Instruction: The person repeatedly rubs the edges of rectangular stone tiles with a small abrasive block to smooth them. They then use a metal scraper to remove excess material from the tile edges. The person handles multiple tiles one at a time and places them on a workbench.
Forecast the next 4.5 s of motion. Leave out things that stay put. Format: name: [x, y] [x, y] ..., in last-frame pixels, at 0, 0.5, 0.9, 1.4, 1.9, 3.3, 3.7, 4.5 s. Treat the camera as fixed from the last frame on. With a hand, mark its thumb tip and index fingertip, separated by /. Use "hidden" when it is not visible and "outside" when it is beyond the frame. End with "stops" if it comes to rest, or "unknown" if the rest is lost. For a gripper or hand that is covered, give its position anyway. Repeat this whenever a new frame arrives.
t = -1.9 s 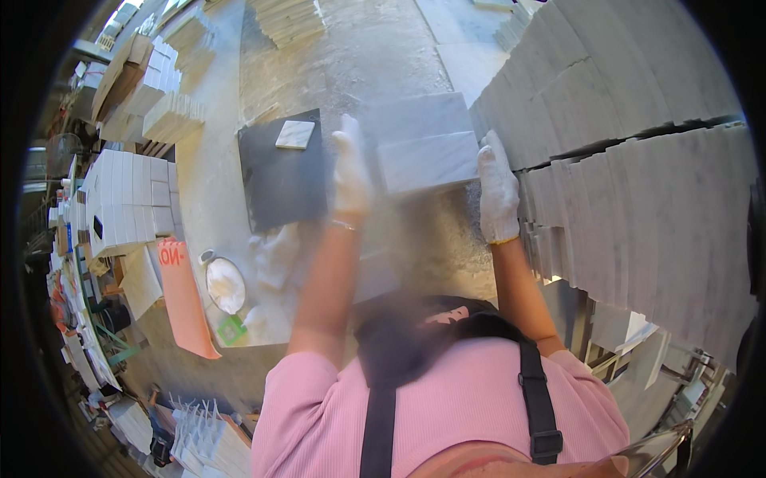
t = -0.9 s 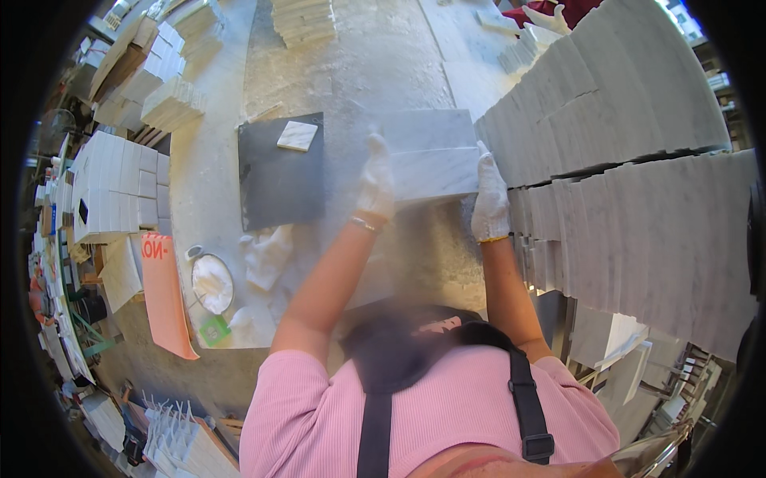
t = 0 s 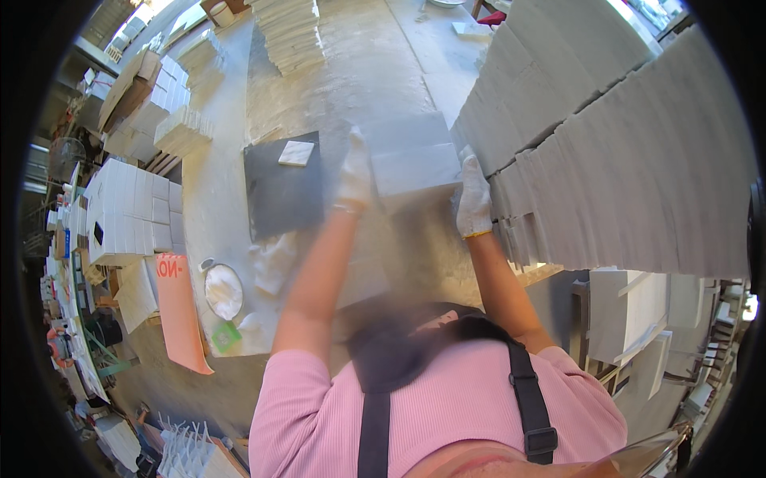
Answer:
left hand: [360, 130]/[361, 126] [410, 198]/[370, 155] [419, 218]/[368, 172] [415, 204]/[383, 163] [409, 192]/[367, 157] [386, 131]/[360, 125] [345, 131]/[339, 130] [338, 272]/[335, 270]
right hand: [473, 163]/[463, 151] [443, 181]/[457, 159] [447, 209]/[462, 181] [444, 188]/[460, 163] [448, 180]/[461, 158] [458, 140]/[454, 135] [459, 157]/[468, 136] [371, 264]/[372, 257]

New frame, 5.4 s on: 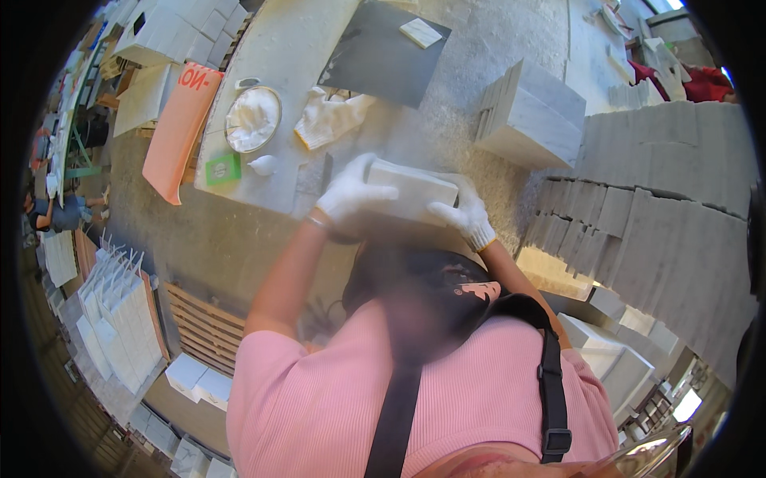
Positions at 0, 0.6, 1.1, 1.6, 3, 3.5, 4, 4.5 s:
bundle of white marble tiles: [408, 195] [408, 198] [417, 166] [418, 170] [585, 140] [587, 126] stops
left hand: [395, 193]/[386, 164] [389, 218]/[368, 154] [400, 195]/[373, 127] [407, 199]/[382, 127] [603, 100]/[600, 103] [610, 102]/[610, 114] [608, 113]/[605, 114] [603, 85]/[591, 85]
right hand: [430, 205]/[433, 178] [428, 229]/[434, 180] [435, 197]/[455, 136] [423, 177]/[435, 150] [566, 177]/[559, 157] [586, 169]/[575, 159] [600, 167]/[570, 161] [581, 186]/[559, 179]

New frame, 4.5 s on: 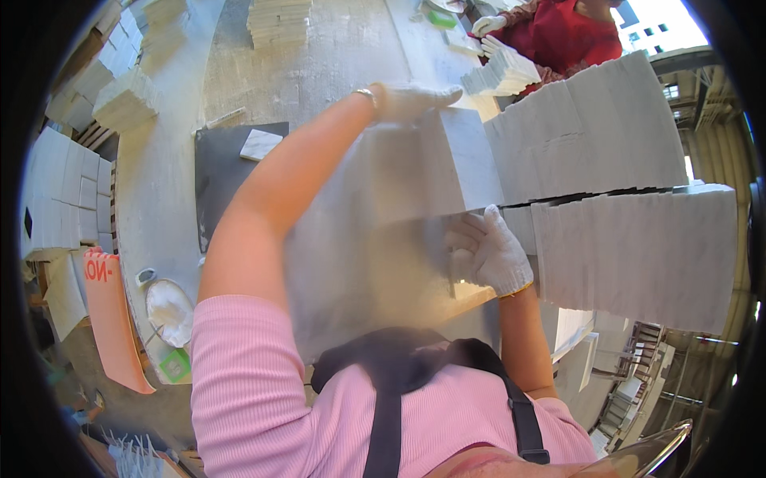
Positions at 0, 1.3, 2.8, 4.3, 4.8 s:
left hand: [455, 100]/[444, 99] [438, 106]/[423, 107] [428, 74]/[413, 102] [432, 85]/[419, 86] [433, 102]/[412, 87]
right hand: [476, 227]/[453, 220] [435, 218]/[457, 191] [448, 220]/[485, 186] [452, 192]/[499, 154] [475, 257]/[504, 214]

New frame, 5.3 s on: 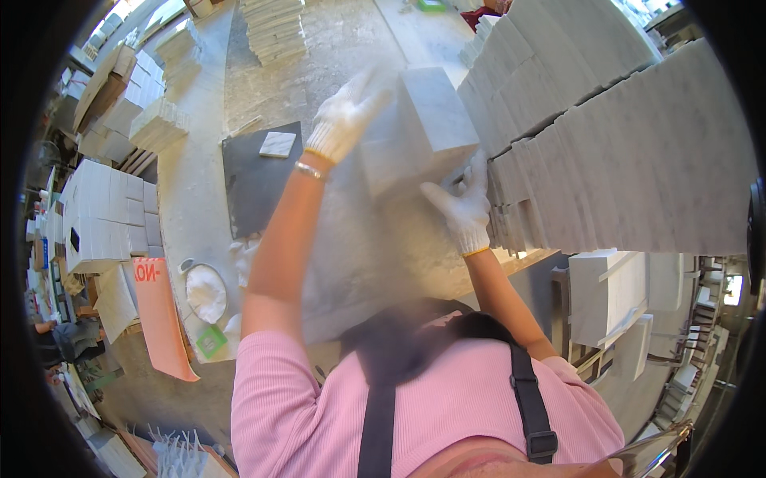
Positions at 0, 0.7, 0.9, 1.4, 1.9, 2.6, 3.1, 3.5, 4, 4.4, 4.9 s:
bundle of white marble tiles: [437, 117] [436, 118] [436, 116] [438, 114] [440, 113] [439, 115] [439, 117] [447, 137] [447, 152] [435, 121] [438, 119]
white marble tile: [393, 166] [396, 177] [396, 175] [401, 170] [402, 170] [369, 215] [347, 249] [351, 259] stops
white marble tile: [440, 109] [442, 109] [441, 109] [443, 108] [445, 107] [445, 110] [443, 112] [450, 123] [461, 123] [369, 175] [393, 171]
left hand: [393, 103]/[371, 72] [396, 183]/[391, 137] [396, 174]/[394, 134] [397, 173]/[396, 132] [396, 176]/[394, 135] [342, 248]/[345, 185] [336, 262]/[341, 218] [433, 118]/[476, 107] [436, 134]/[467, 108] [353, 200]/[359, 152] [394, 192]/[393, 176]
right hand: [424, 184]/[478, 147] [410, 174]/[455, 153] [412, 173]/[455, 152] [420, 170]/[462, 150] [422, 170]/[473, 147] [422, 172]/[469, 149] [421, 174]/[474, 149] [421, 173]/[467, 150] [416, 173]/[460, 149] [419, 170]/[464, 152] [418, 171]/[467, 147]

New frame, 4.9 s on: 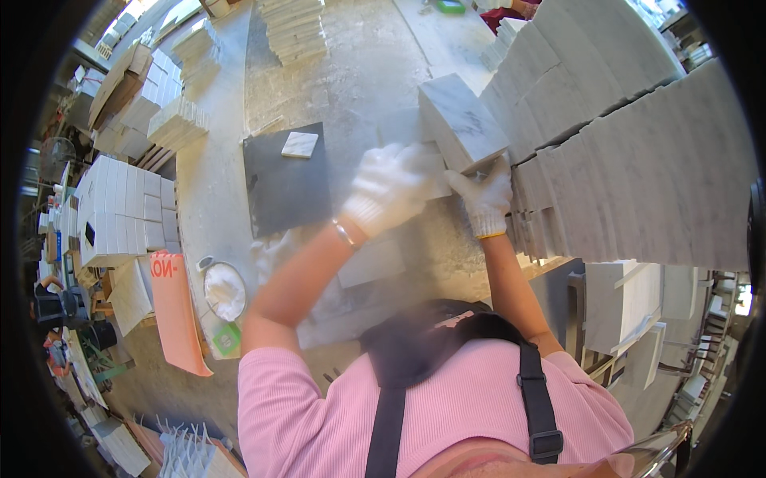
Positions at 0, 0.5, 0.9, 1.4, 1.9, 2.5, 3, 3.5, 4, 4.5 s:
left hand: [418, 195]/[418, 179] [397, 210]/[392, 178] [423, 194]/[410, 161] [425, 188]/[394, 137] [428, 193]/[379, 145] [435, 193]/[379, 143] [439, 192]/[389, 144] [388, 78]/[395, 81] [431, 55]/[425, 71] [407, 114]/[420, 101]
right hand: [441, 175]/[490, 151] [451, 170]/[496, 148] [454, 172]/[497, 153] [453, 173]/[496, 157] [450, 176]/[494, 160] [454, 175]/[503, 155] [461, 179]/[501, 158] [473, 190]/[495, 155] [470, 189]/[499, 164] [516, 158]/[490, 151]

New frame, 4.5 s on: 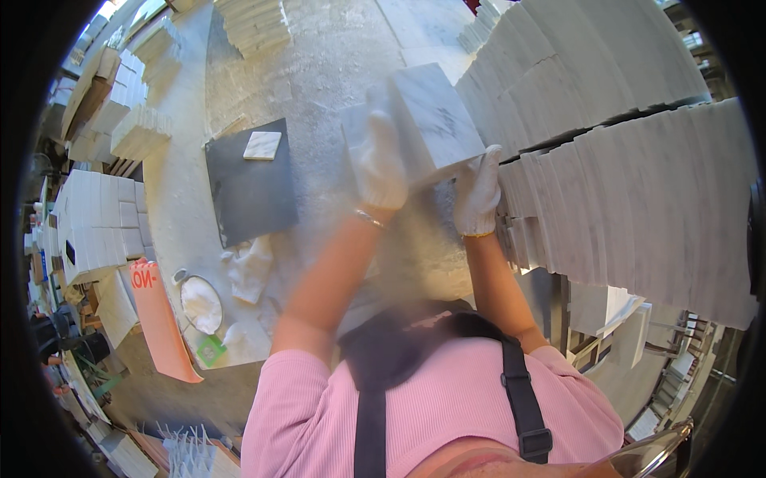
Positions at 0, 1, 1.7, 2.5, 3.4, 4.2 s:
white marble tile: [343, 268] [343, 268] [343, 268] [343, 268] [333, 278] [449, 112]
left hand: [371, 111]/[388, 92] [407, 125]/[392, 101] [387, 94]/[400, 91] [324, 182]/[302, 150] [327, 300]/[322, 254] [341, 56]/[349, 50]
right hand: [497, 152]/[468, 142] [489, 139]/[464, 121] [483, 129]/[464, 109] [489, 184]/[481, 155] [444, 262]/[446, 225] [489, 158]/[468, 165]

